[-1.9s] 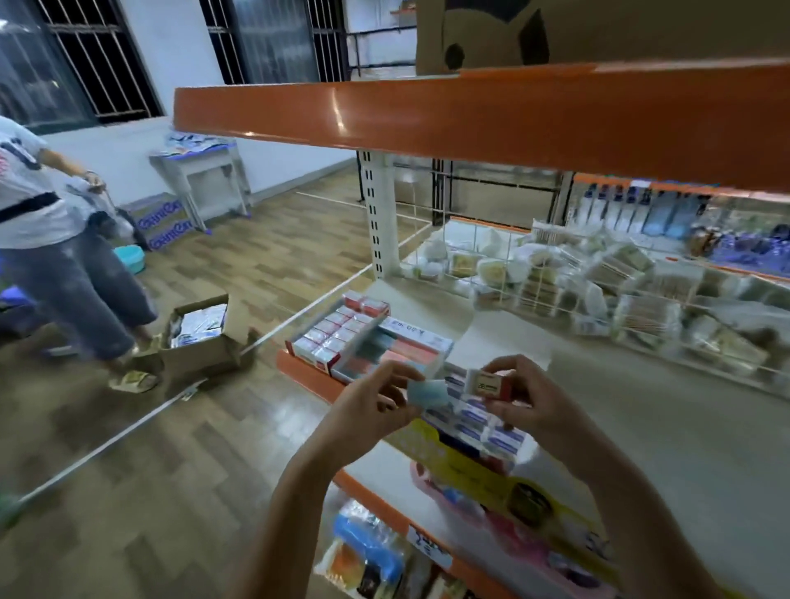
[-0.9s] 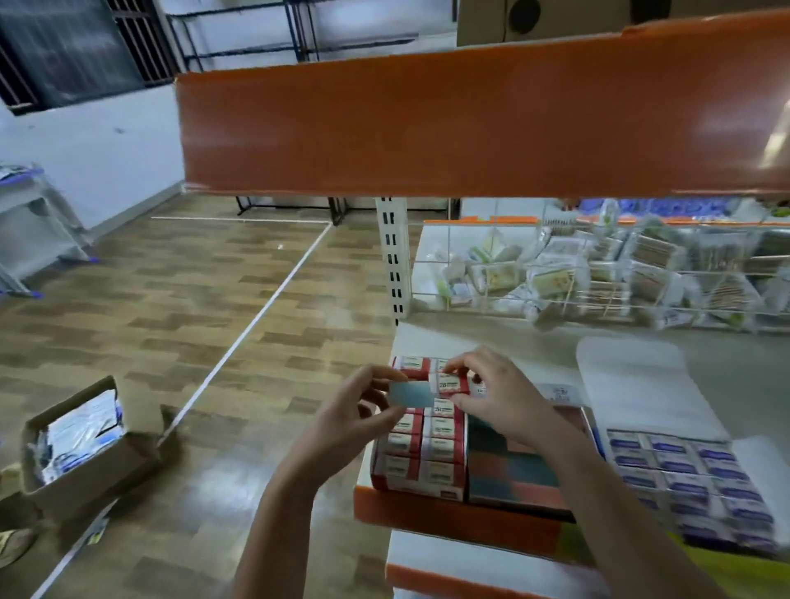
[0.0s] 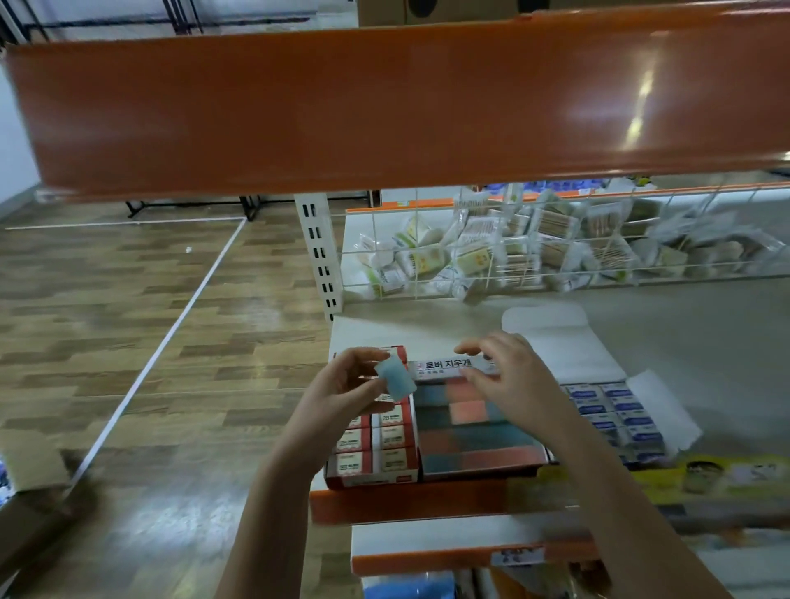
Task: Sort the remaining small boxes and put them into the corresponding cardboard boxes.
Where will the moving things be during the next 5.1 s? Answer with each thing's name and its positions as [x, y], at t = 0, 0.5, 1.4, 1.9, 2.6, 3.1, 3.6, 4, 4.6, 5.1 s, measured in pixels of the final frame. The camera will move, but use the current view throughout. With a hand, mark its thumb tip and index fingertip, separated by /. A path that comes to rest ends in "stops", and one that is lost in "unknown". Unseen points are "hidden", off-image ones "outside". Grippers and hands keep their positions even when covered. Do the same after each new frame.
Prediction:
light blue eraser: [395, 377] [444, 389] [440, 393] hidden hidden hidden hidden hidden hidden hidden
left hand: [384, 382]/[389, 360] [460, 394]/[458, 379] [444, 406]/[443, 382] [451, 410]/[447, 394] outside outside outside outside outside outside
right hand: [457, 365]/[451, 348] [514, 390]/[516, 364] [521, 391]/[523, 375] [517, 393]/[522, 383] outside outside outside outside outside outside

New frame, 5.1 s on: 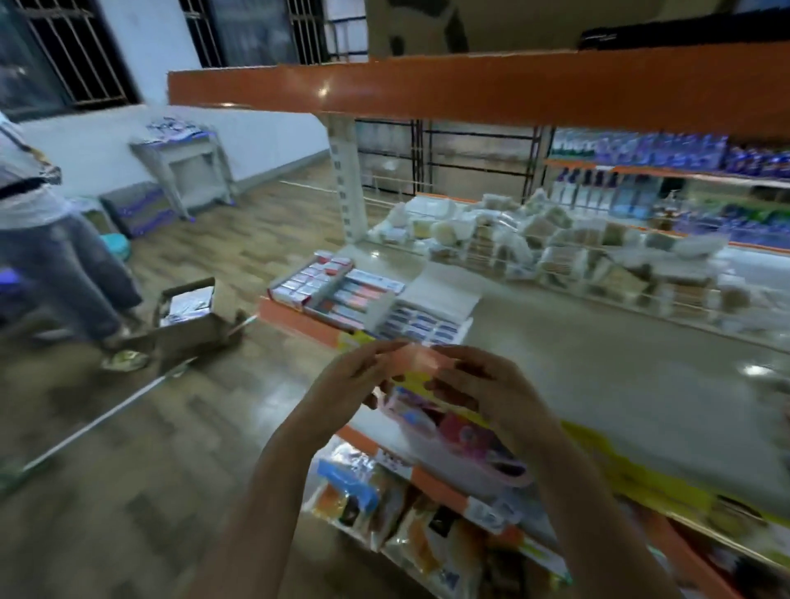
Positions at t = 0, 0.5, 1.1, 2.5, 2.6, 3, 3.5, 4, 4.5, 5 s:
pink eraser: [400, 359] [310, 293] [304, 259] [349, 291] [349, 290] [349, 292] hidden hidden hidden hidden
pink eraser: [431, 363] [329, 294] [335, 303] [345, 304] [345, 304] [345, 304] hidden hidden hidden hidden
left hand: [393, 362]/[411, 348] [318, 304]/[321, 282] [306, 266]/[321, 253] [347, 303]/[357, 295] [347, 303]/[359, 295] [437, 298]/[453, 295] [700, 480]/[717, 459] outside outside outside
right hand: [436, 372]/[427, 353] [325, 306]/[322, 286] [336, 301]/[335, 290] [374, 303]/[395, 292] [372, 300]/[394, 291] [457, 329]/[476, 318] [750, 504]/outside outside outside outside

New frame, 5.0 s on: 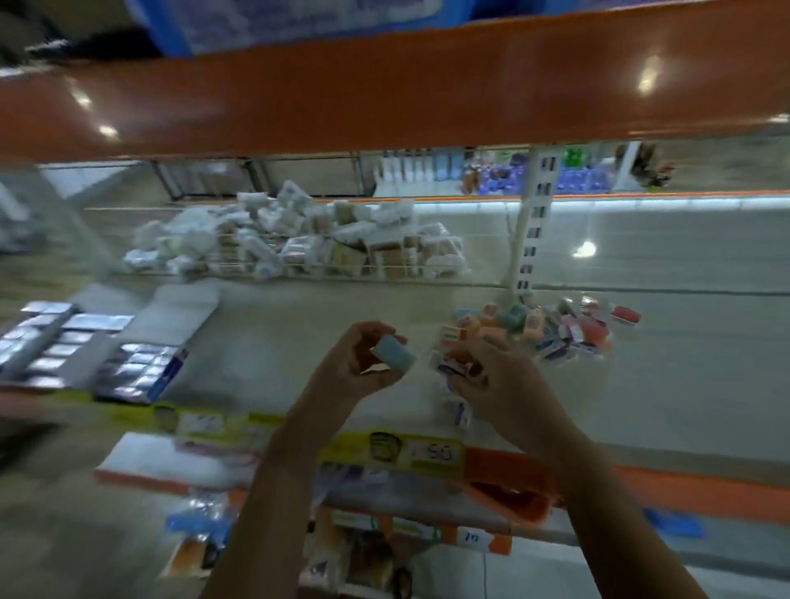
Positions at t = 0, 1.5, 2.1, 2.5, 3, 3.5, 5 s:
light blue eraser: [394, 353] [25, 347] [53, 342] [53, 348] [94, 363] [98, 367] hidden
blue and white boxed eraser: [452, 367] [96, 343] [126, 376] [129, 383] [119, 381] hidden hidden
left hand: [399, 374]/[390, 339] [24, 358]/[29, 329] [50, 354]/[51, 327] [55, 354]/[52, 337] [89, 364]/[105, 347] [90, 367]/[108, 349] [440, 350]/[451, 327]
right hand: [447, 370]/[443, 347] [98, 353]/[95, 344] [123, 376]/[125, 369] [135, 380]/[128, 378] [120, 372]/[124, 369] [68, 359]/[83, 357] [524, 423]/[528, 388]

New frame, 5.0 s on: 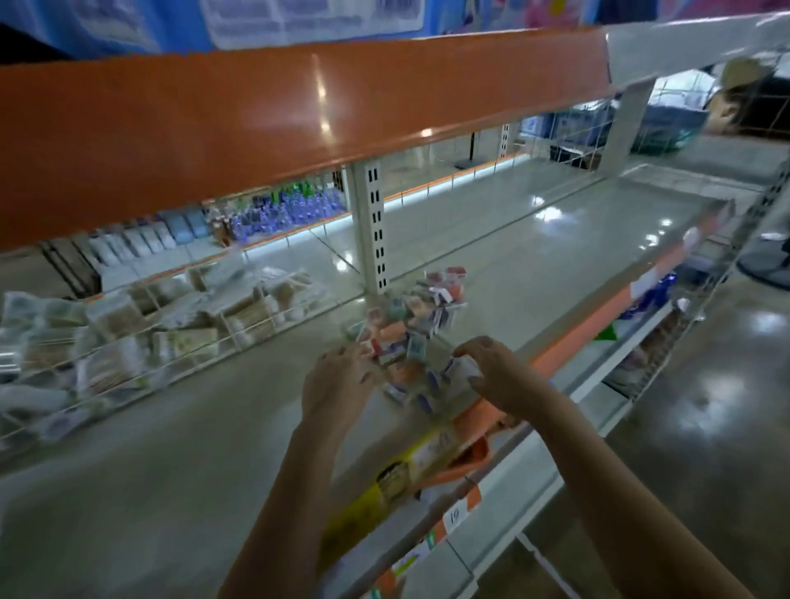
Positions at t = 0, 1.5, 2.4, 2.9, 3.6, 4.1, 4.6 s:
red and white boxed eraser: hidden [223, 572] outside outside outside outside outside
blue and white boxed eraser: [451, 368] [272, 503] outside outside hidden hidden hidden
left hand: [370, 367]/[363, 344] [229, 589]/[208, 558] outside outside outside outside outside
right hand: [469, 376]/[452, 351] [270, 486]/[245, 495] outside outside outside outside outside

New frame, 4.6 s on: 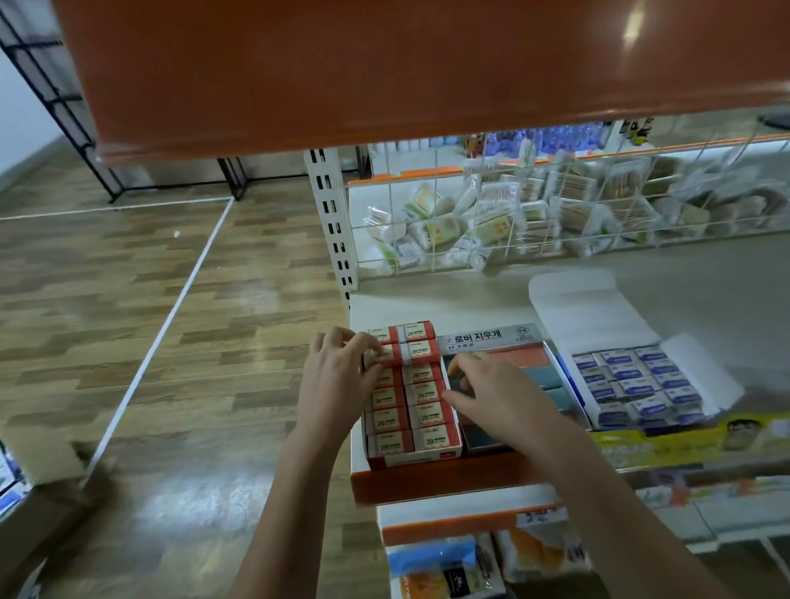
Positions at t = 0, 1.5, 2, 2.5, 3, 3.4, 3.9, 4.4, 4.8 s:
light blue eraser: hidden hidden outside outside outside outside outside outside [699, 456]
blue and white boxed eraser: hidden hidden hidden outside outside outside outside outside [686, 388]
left hand: [380, 358]/[378, 340] outside outside outside outside outside outside outside [705, 461]/[700, 445]
right hand: [433, 386]/[439, 373] outside outside outside outside outside outside outside [706, 405]/[702, 392]

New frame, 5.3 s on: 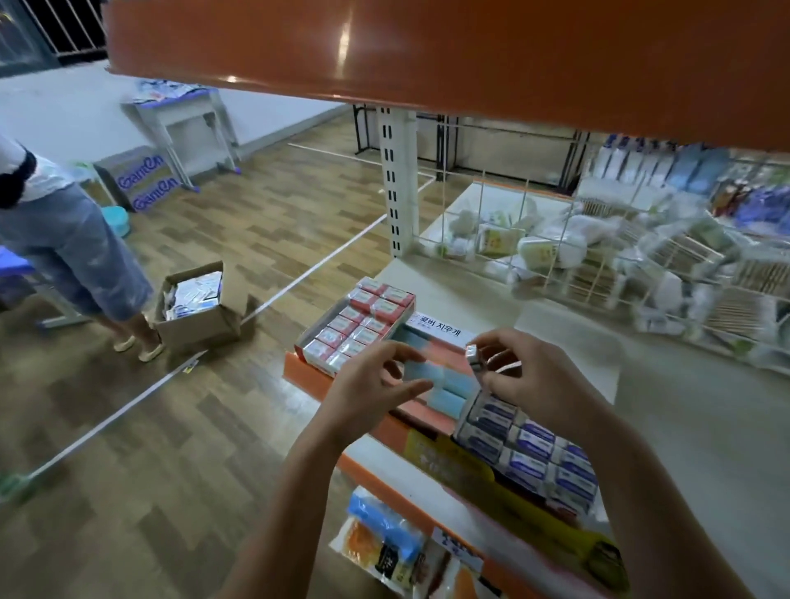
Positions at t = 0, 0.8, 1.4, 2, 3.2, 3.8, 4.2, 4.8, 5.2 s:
light blue eraser: [423, 374] [433, 411] [447, 420] hidden hidden [432, 412] stops
blue and white boxed eraser: [475, 358] [488, 384] [529, 406] [522, 444] [554, 465] [555, 480] [549, 482] hidden hidden
left hand: [430, 382]/[427, 358] [432, 407]/[449, 390] [442, 409]/[451, 406] [487, 396]/[464, 407] [489, 386]/[474, 386] [536, 471]/[538, 471] [530, 473]/[536, 468] stops
right hand: [472, 371]/[467, 351] [480, 399]/[473, 375] [521, 423]/[519, 396] [515, 465]/[509, 432] [540, 474]/[541, 456] [560, 484]/[548, 468] [547, 478]/[548, 474] [560, 480]/[561, 473] [582, 490]/[573, 479]

